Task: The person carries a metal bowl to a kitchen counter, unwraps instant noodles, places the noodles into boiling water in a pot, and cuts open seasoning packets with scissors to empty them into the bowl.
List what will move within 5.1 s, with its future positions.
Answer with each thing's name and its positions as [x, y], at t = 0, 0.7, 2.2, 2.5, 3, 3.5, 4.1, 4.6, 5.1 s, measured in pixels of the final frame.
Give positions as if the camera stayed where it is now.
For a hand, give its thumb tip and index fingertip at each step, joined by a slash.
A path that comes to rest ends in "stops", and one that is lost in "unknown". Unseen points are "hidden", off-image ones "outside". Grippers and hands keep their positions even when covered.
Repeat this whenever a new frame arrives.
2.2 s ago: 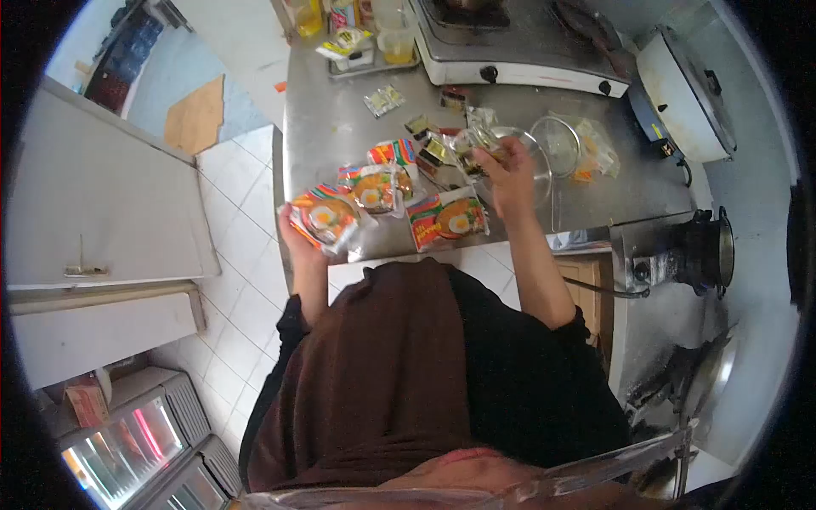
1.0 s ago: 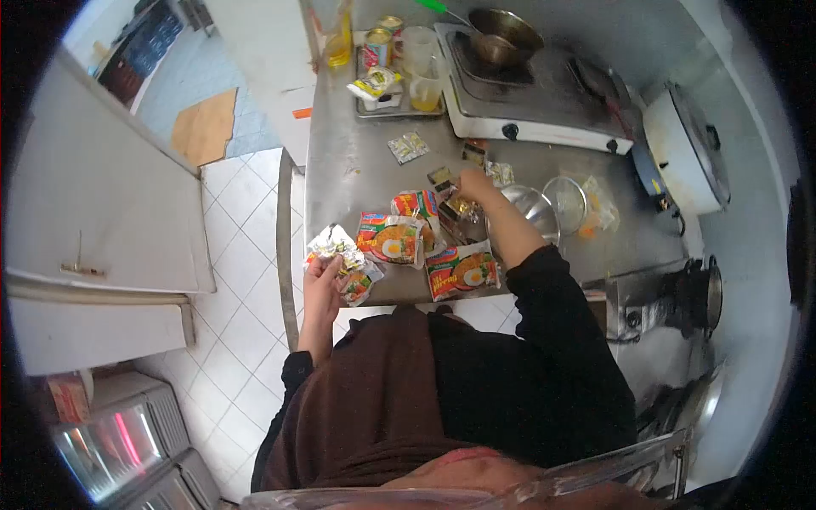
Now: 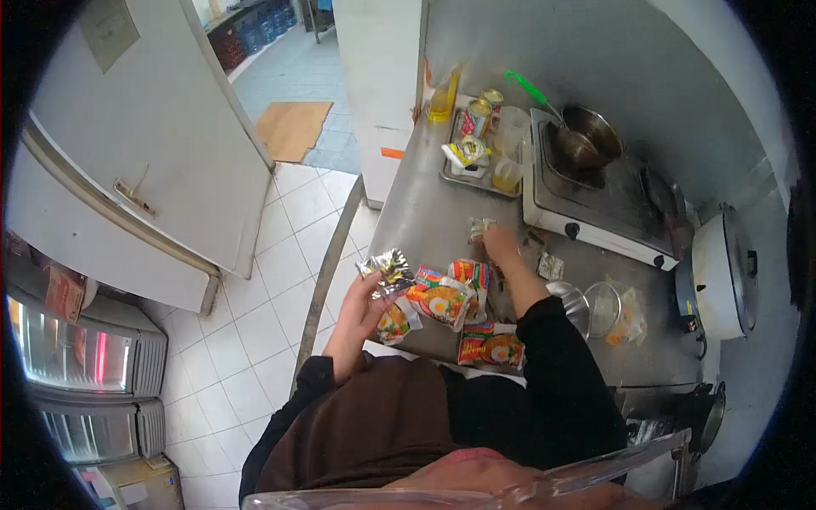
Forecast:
bunch of silver seasoning sachets: [386, 272] [440, 292] [467, 289] [462, 293] [489, 298] [573, 331] [638, 434] [633, 442] [621, 417]
silver seasoning sachet: [481, 231] [433, 267] hidden hidden hidden hidden hidden hidden hidden
left hand: [378, 278]/[382, 268] [423, 280]/[426, 272] [467, 296]/[464, 278] [464, 302]/[459, 286] [490, 311]/[484, 293] [564, 334]/[568, 323] [593, 388]/[591, 385] [631, 417]/[633, 411] [605, 387]/[603, 393]
right hand: [485, 235]/[490, 234] [456, 276]/[455, 267] [546, 261]/[549, 258] [549, 272]/[549, 265] [572, 272]/[573, 267] [587, 340]/[599, 329] [639, 443]/[633, 435] [640, 435]/[635, 433] [630, 416]/[626, 416]

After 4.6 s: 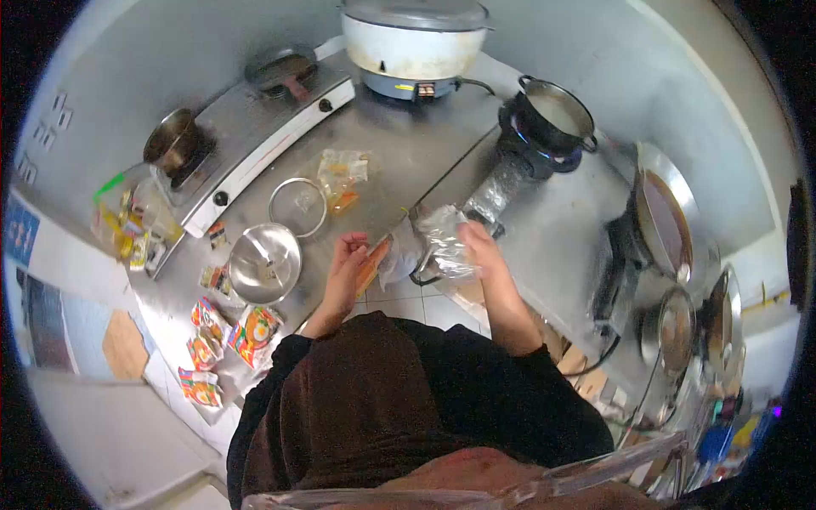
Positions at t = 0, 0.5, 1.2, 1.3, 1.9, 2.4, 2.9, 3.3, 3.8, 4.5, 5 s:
orange instant noodle packet: [255, 335] [255, 335] [255, 335] [255, 335] [255, 335] [255, 342] [196, 285] [199, 269] stops
bunch of silver seasoning sachets: [447, 241] [379, 254] [233, 315] [228, 323] [235, 367] [236, 379] [228, 391] [204, 387] [191, 346] [266, 336] [295, 314]
black-handled scissors: hidden hidden hidden hidden hidden hidden [232, 319] [221, 318] [228, 325] [252, 299] [296, 273]
left hand: [362, 252]/[364, 242] [323, 260]/[350, 256] [233, 312]/[232, 304] [227, 318]/[225, 310] [235, 365]/[229, 350] [228, 375]/[233, 364] [222, 392]/[229, 383] [202, 386]/[204, 378] [191, 349]/[189, 339] [264, 337]/[267, 327] [294, 312]/[296, 302]
right hand: [442, 229]/[438, 234] [383, 244]/[389, 243] [220, 308]/[214, 290] [216, 316]/[208, 300] [222, 357]/[223, 352] [251, 328]/[238, 322] [181, 302]/[190, 276] [244, 319]/[240, 313] [251, 330]/[243, 315] [263, 308]/[261, 285] [305, 285]/[300, 261]

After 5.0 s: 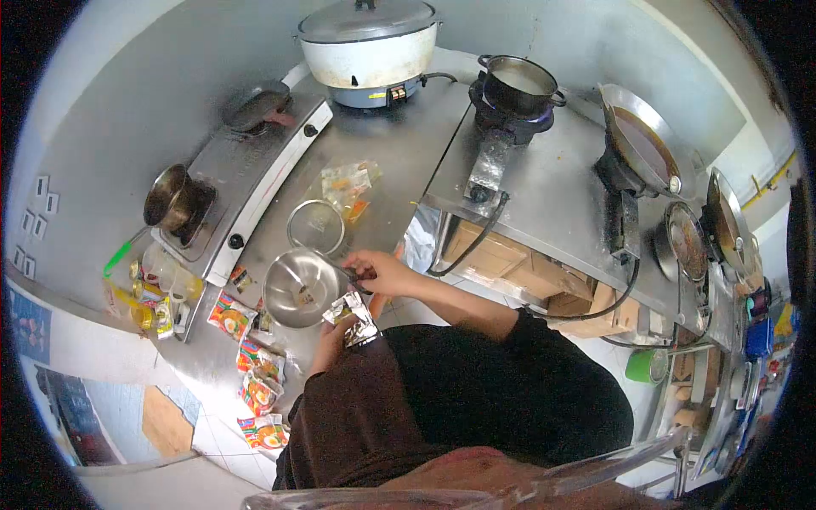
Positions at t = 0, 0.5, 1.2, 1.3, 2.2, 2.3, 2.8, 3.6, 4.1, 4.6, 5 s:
bunch of silver seasoning sachets: [352, 319] [345, 277] [310, 247] [313, 247] [305, 254] [310, 253] [325, 195] [340, 161] [332, 164] [291, 278] [306, 291]
black-handled scissors: [349, 274] [359, 259] [379, 275] [375, 276] [355, 267] [351, 262] [357, 211] [359, 175] [358, 180] [360, 185] [362, 189]
left hand: [352, 316]/[349, 308] [346, 281]/[345, 274] [316, 251]/[315, 246] [316, 252]/[320, 249] [318, 264]/[320, 260] [322, 264]/[320, 256] [328, 197]/[335, 198] [351, 159]/[353, 164] [346, 171]/[343, 168] [296, 281]/[284, 275] [308, 297]/[297, 289]
right hand: [356, 287]/[346, 265] [357, 274]/[355, 251] [382, 292]/[373, 261] [379, 292]/[371, 264] [365, 281]/[349, 252] [362, 278]/[347, 246] [357, 223]/[355, 187] [361, 181]/[350, 171] [361, 182]/[349, 169] [360, 185]/[361, 186] [313, 288]/[297, 279]

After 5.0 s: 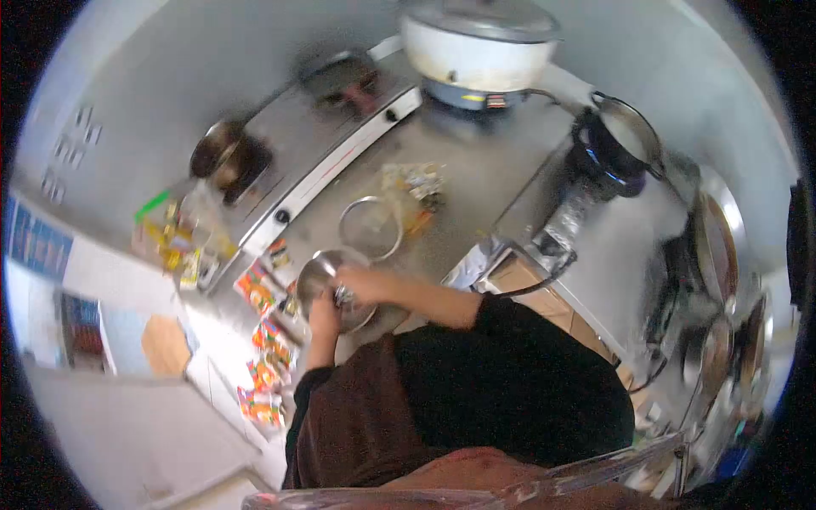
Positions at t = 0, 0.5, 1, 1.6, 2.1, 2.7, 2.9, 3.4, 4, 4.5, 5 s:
bunch of silver seasoning sachets: [342, 297] [332, 304] [333, 309] [332, 298] [331, 297] [325, 299] [329, 299] [337, 299] stops
left hand: [343, 301]/[333, 290] [333, 310]/[329, 301] [331, 307]/[328, 303] [315, 307]/[311, 304] [318, 305]/[313, 305] [322, 308]/[316, 306] [325, 311]/[318, 309] [330, 310]/[319, 310] [336, 313]/[312, 301] [326, 293]/[310, 282] [324, 291]/[311, 282]
right hand: [350, 298]/[336, 284] [347, 298]/[342, 293] [345, 298]/[341, 299] [348, 285]/[349, 283] [352, 293]/[354, 290] [342, 285]/[344, 281] [342, 285]/[343, 284] [339, 287]/[340, 282] [535, 248]/[534, 261] [543, 245]/[537, 257] [549, 247]/[535, 248]

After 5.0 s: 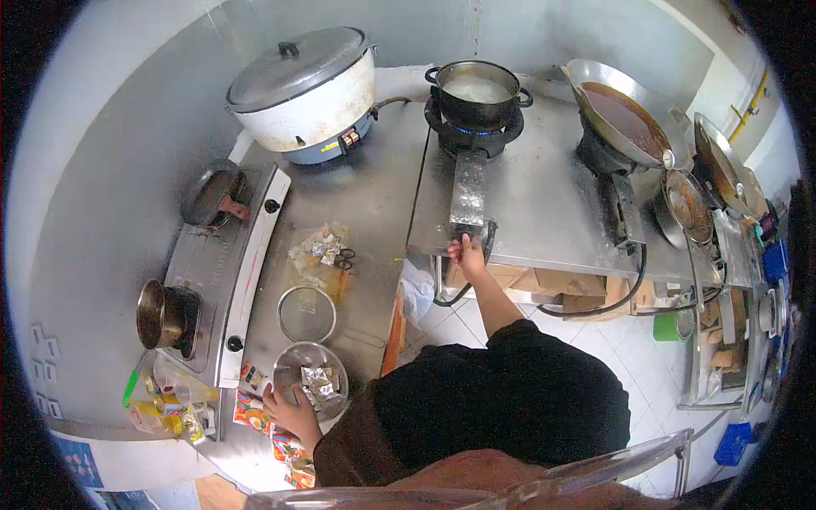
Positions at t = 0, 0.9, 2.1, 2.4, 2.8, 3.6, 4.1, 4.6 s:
orange instant noodle packet: [300, 474] [294, 479] [329, 478] [367, 425] [428, 322] [439, 161] [457, 134] [463, 105]
yellow dried noodle block: hidden hidden hidden hidden hidden [472, 81] [481, 80] [488, 85]
left hand: [294, 388]/[280, 387] [283, 454]/[266, 452] [336, 498]/[296, 462] [368, 451]/[361, 405] [421, 356]/[420, 319] [437, 199]/[439, 187] [465, 143]/[462, 137] [482, 126]/[450, 100]
right hand: [464, 233]/[454, 241] [429, 299]/[429, 296] [300, 486]/[294, 486] [373, 423]/[363, 421] [457, 296]/[438, 293] [492, 65]/[475, 62] [483, 66]/[483, 63] [496, 104]/[466, 114]

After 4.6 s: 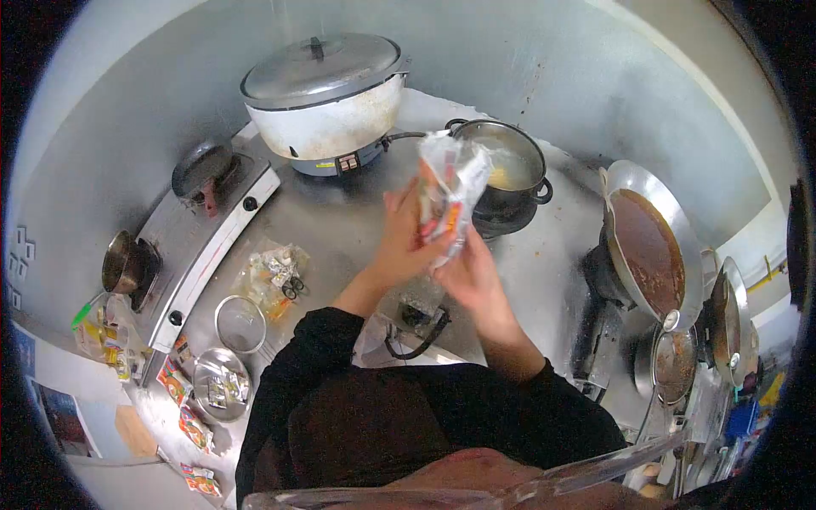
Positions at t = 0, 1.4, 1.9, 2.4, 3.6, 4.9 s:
orange instant noodle packet: [200, 479] [204, 478] [187, 468] [175, 441] [476, 120] [429, 138]
orange instant noodle packet: [450, 191] [186, 371] [190, 364] [190, 364] hidden hidden
yellow dried noodle block: hidden hidden hidden [176, 450] [520, 115] hidden
left hand: [448, 237]/[425, 188] [214, 495]/[179, 469] [192, 483]/[166, 461] [188, 449]/[149, 430] [453, 150]/[451, 99] [424, 177]/[384, 140]
right hand: [477, 214]/[434, 215] [177, 369]/[176, 352] [176, 458]/[171, 451] [175, 447]/[166, 445] [529, 116]/[528, 126] [437, 208]/[435, 188]

